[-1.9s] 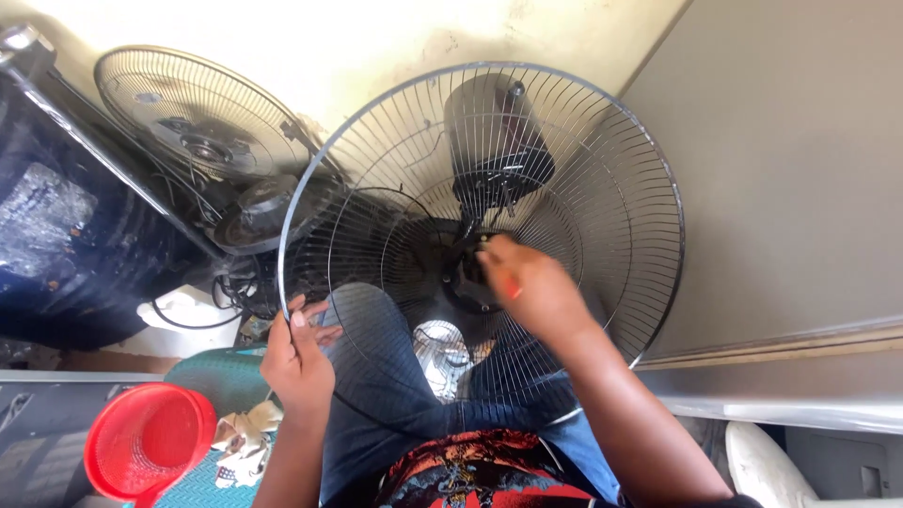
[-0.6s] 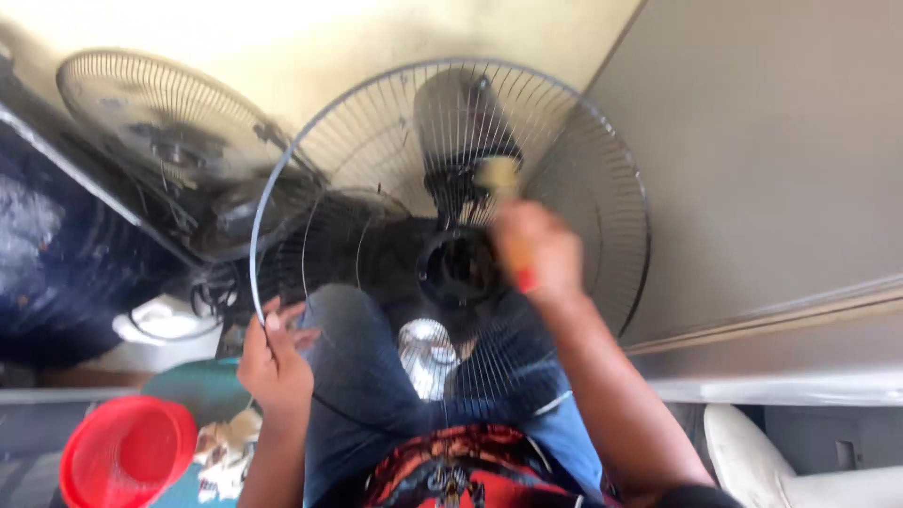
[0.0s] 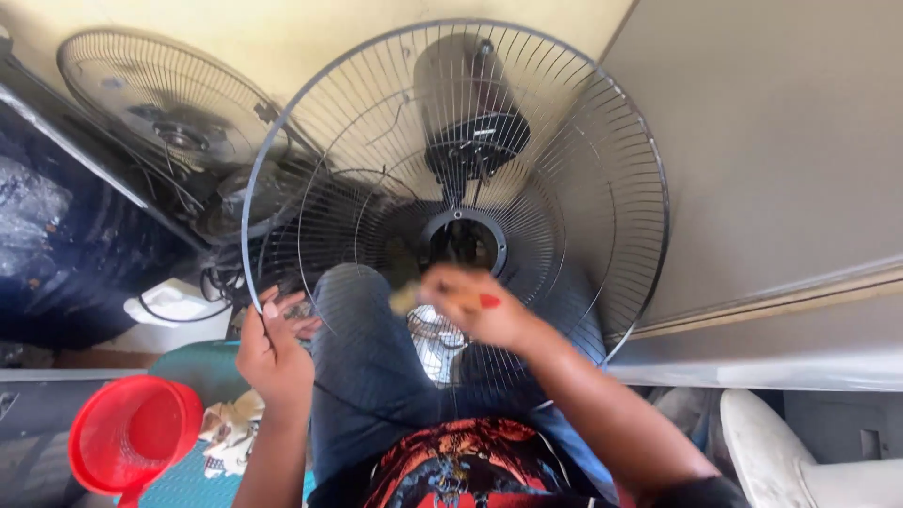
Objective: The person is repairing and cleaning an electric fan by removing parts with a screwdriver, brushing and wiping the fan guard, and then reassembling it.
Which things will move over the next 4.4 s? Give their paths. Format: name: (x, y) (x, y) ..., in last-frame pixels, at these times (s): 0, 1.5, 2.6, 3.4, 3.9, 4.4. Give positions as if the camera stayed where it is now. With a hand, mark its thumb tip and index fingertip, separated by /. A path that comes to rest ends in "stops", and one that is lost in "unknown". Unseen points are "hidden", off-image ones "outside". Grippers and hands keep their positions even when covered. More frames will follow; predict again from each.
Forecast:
orange-handled paintbrush: (443, 298) (611, 262) (579, 352) (579, 352) (595, 348) (513, 375)
beige cloth rag: (231, 432) (231, 432) (237, 415) (299, 429) (244, 420) (559, 375)
left hand: (266, 311)/(276, 290) (261, 309)/(263, 289) (215, 443)/(228, 418) (290, 454)/(292, 435) (238, 465)/(237, 438) (509, 420)/(512, 406)
right hand: (436, 307)/(439, 317) (602, 250)/(616, 258) (554, 359)/(552, 369) (558, 367)/(552, 360) (571, 350)/(565, 317) (535, 375)/(490, 348)

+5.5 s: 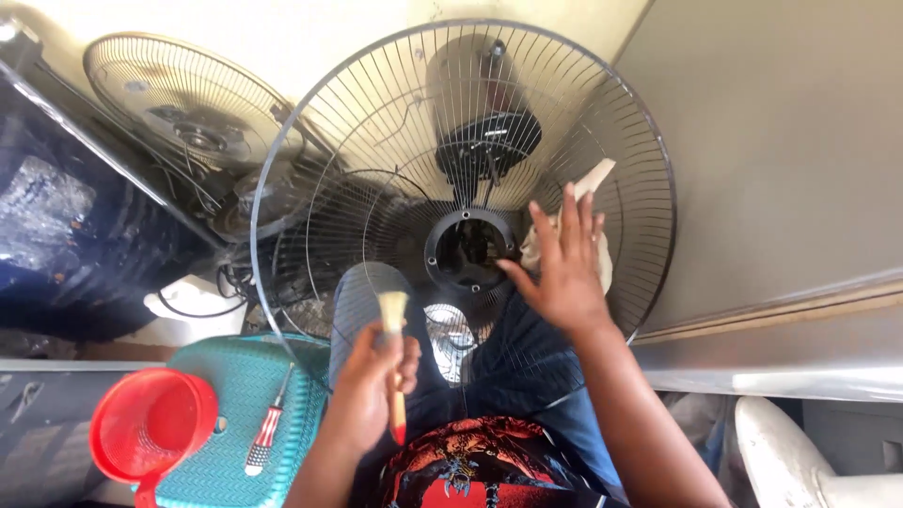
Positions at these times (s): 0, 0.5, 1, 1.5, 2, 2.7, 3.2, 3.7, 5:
large black wire fan guard: (470, 250) (472, 244) (445, 242) (461, 253) (472, 262) (473, 253) (465, 259) (464, 255) (398, 248)
orange-handled paintbrush: (395, 361) (324, 233) (297, 239) (214, 271) (200, 292) (243, 265) (244, 277) (237, 274) (190, 409)
beige cloth rag: (564, 237) (572, 222) (547, 203) (574, 313) (596, 323) (309, 240) (611, 234) (672, 192) (586, 207)
left hand: (392, 347)/(398, 324) (340, 286)/(328, 262) (303, 283)/(292, 267) (281, 274)/(246, 282) (260, 277)/(216, 266) (262, 267)/(245, 254) (262, 271)/(240, 252) (265, 276)/(250, 265) (246, 381)/(227, 375)
right hand: (505, 264)/(544, 204) (561, 251)/(588, 208) (536, 234)/(535, 183) (553, 345)/(557, 307) (584, 354)/(601, 324) (331, 262)/(336, 268) (583, 235)/(595, 240) (660, 194)/(673, 193) (613, 176)/(628, 163)

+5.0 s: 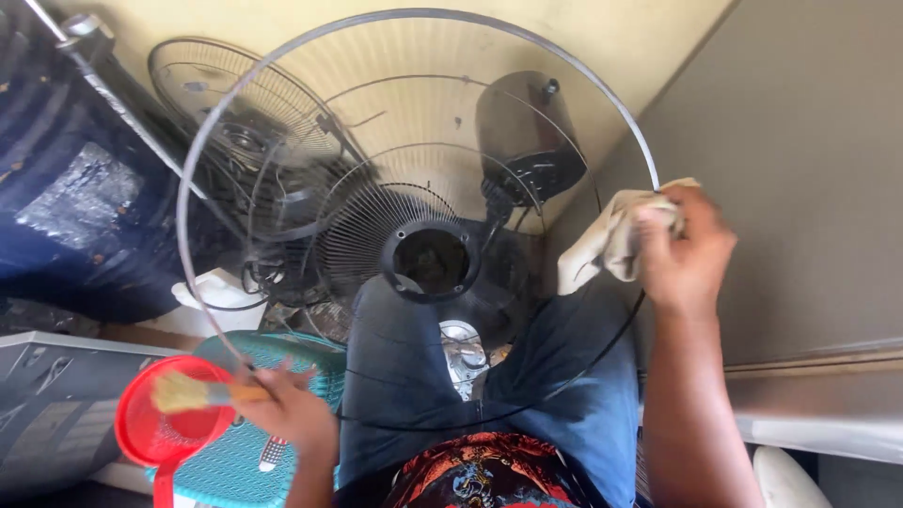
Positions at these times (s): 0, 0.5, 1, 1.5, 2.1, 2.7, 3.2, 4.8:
large black wire fan guard: (430, 257) (472, 264) (457, 255) (385, 242) (411, 261) (448, 304) (411, 417) (456, 383)
orange-handled paintbrush: (214, 394) (196, 305) (194, 286) (132, 391) (102, 486) (212, 266) (125, 410) (324, 340)
beige cloth rag: (621, 234) (651, 227) (641, 234) (504, 372) (770, 309) (684, 335) (529, 320) hidden
left hand: (269, 372)/(252, 364) (251, 310)/(256, 295) (233, 294)/(242, 295) (180, 365)/(198, 353) (117, 377)/(108, 391) (185, 264)/(190, 271) (227, 308)/(200, 314) (295, 285)/(316, 256)
right hand: (651, 207)/(668, 195) (683, 208)/(707, 193) (670, 235)/(682, 226) (542, 374)/(525, 370) (819, 322)/(833, 277) (634, 312)/(626, 296) (570, 355)/(561, 355) (482, 261)/(473, 275)

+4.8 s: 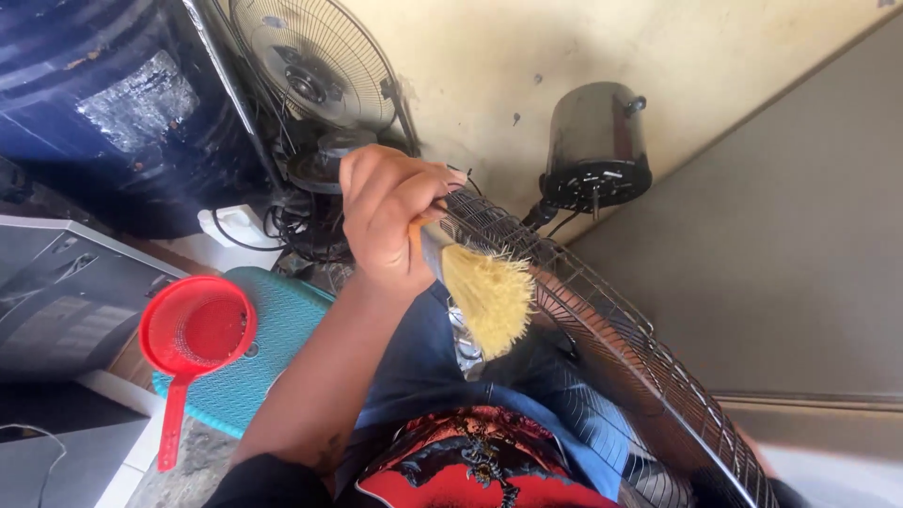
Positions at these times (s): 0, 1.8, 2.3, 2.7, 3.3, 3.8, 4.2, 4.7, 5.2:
large black wire fan guard: (578, 339) (565, 277) (550, 259) (554, 252) (557, 254) (544, 260) (538, 250) stops
orange-handled paintbrush: (451, 268) (625, 74) (591, 36) (595, 42) (456, 327) (160, 333) (145, 352) (242, 348) (252, 341)
beige cloth rag: hidden (615, 416) (577, 409) (583, 398) (516, 361) (259, 358) (213, 342) (220, 356) (221, 374)
left hand: (448, 207)/(460, 188) (513, 86)/(547, 67) (534, 61)/(540, 45) (549, 60)/(568, 32) (458, 356)/(495, 343) (243, 325)/(239, 320) (208, 343)/(199, 351) (246, 370)/(236, 358) (290, 365)/(255, 343)
right hand: (530, 253)/(516, 266) (647, 415)/(627, 405) (573, 367)/(576, 360) (567, 366)/(573, 366) (525, 369)/(528, 354) (539, 375)/(519, 351) (523, 388)/(512, 376) (484, 409)/(478, 395) (484, 418)/(478, 396)

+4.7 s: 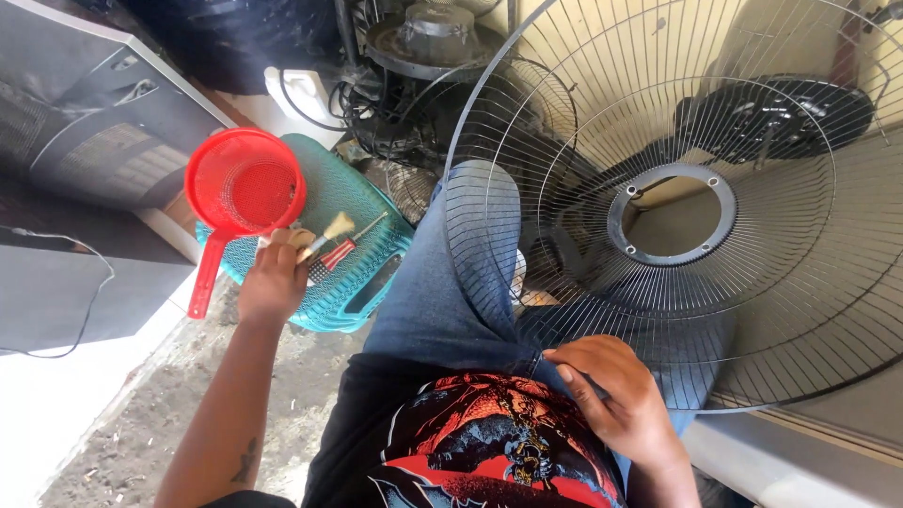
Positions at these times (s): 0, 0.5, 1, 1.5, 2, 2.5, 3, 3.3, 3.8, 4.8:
large black wire fan guard: (672, 214) (674, 213) (673, 214) (675, 219) (690, 228) (673, 224) (677, 233) (673, 235) (673, 232) (666, 239)
orange-handled paintbrush: (319, 241) (339, 249) stops
beige cloth rag: (286, 243) (289, 270) stops
screwdriver with stars-and-stripes handle: (343, 250) (343, 250) (352, 250) (324, 235) (667, 327) (696, 357) (664, 351) (658, 352) (654, 352) (653, 370)
left hand: (300, 263)/(293, 248) (345, 270)/(315, 239) (338, 265)/(323, 248) (319, 258)/(301, 232) (597, 395)/(631, 342) (255, 186)/(255, 178) (284, 219)/(291, 200) (290, 209)/(295, 199) (280, 209)/(289, 190) (258, 210)/(270, 199)
right hand: (557, 376)/(553, 358) (554, 385)/(551, 360) (548, 384)/(546, 365) (553, 386)/(550, 369) (611, 346)/(609, 316) (666, 367)/(667, 361) (637, 364)/(641, 353) (632, 369)/(635, 356) (632, 371)/(634, 356) (633, 385)/(638, 370)

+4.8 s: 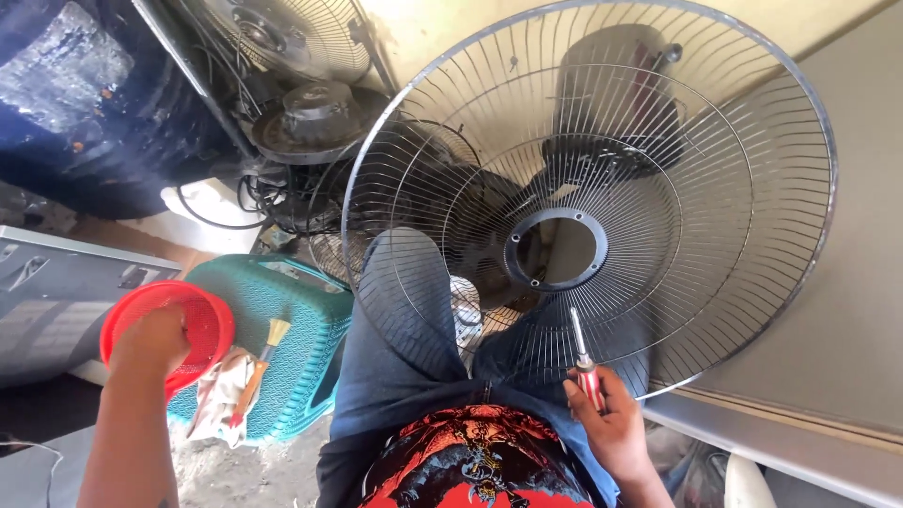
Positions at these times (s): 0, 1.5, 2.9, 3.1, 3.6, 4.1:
screwdriver with stars-and-stripes handle: (586, 370) (553, 388) (539, 399) (545, 399) (552, 402) (554, 401)
small metal screw: hidden (462, 348) (499, 367) (514, 366) (525, 370) (528, 371)
left hand: (174, 345)/(185, 328) (454, 360)/(449, 335) (505, 393)/(503, 367) (521, 391)/(518, 360) (527, 395)/(534, 363) (529, 398)/(536, 367)
right hand: (571, 392)/(573, 374) (552, 411)/(573, 373) (550, 422)/(537, 396) (556, 421)/(542, 395) (562, 424)/(551, 397) (564, 426)/(558, 398)

